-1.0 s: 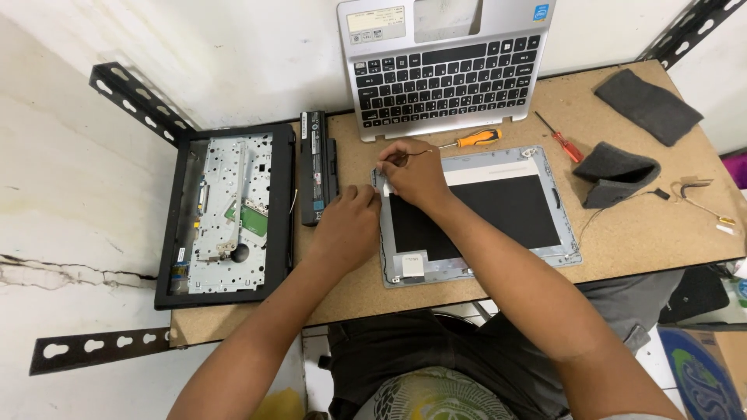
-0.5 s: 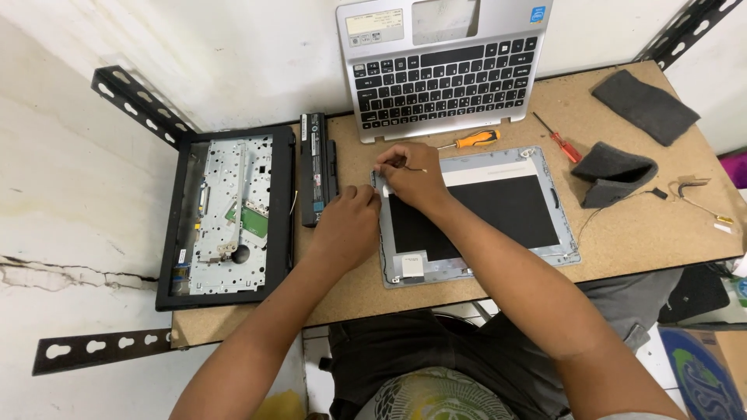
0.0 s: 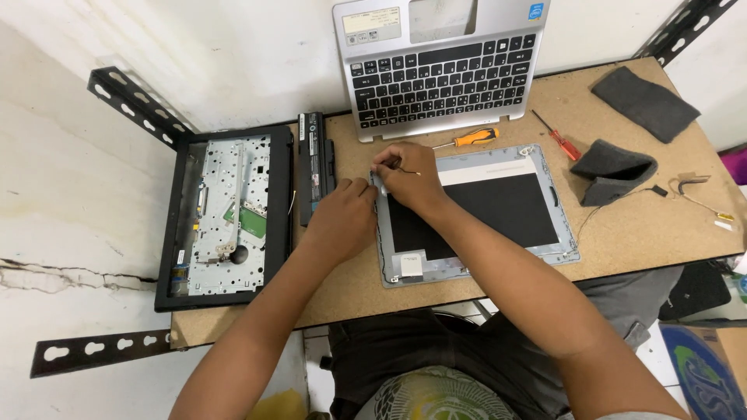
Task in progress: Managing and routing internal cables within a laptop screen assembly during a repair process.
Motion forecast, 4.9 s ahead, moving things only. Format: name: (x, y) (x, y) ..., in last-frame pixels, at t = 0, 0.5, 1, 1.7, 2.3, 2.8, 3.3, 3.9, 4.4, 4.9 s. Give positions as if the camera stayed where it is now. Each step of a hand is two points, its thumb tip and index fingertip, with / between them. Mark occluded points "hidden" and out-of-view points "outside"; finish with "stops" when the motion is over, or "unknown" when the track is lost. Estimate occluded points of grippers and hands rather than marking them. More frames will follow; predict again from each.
left hand: (367, 213)/(373, 194) (369, 204)/(372, 181) (370, 203)/(373, 186) (371, 197)/(373, 189) (376, 201)/(373, 189) (375, 202)/(370, 194) (371, 207)/(372, 192) stops
right hand: (374, 168)/(371, 162) (380, 167)/(376, 160) (402, 159)/(397, 149) (412, 154)/(412, 145) (418, 162)/(416, 155) (420, 168)/(414, 165) (421, 169)/(412, 166) (406, 165)/(403, 162) stops

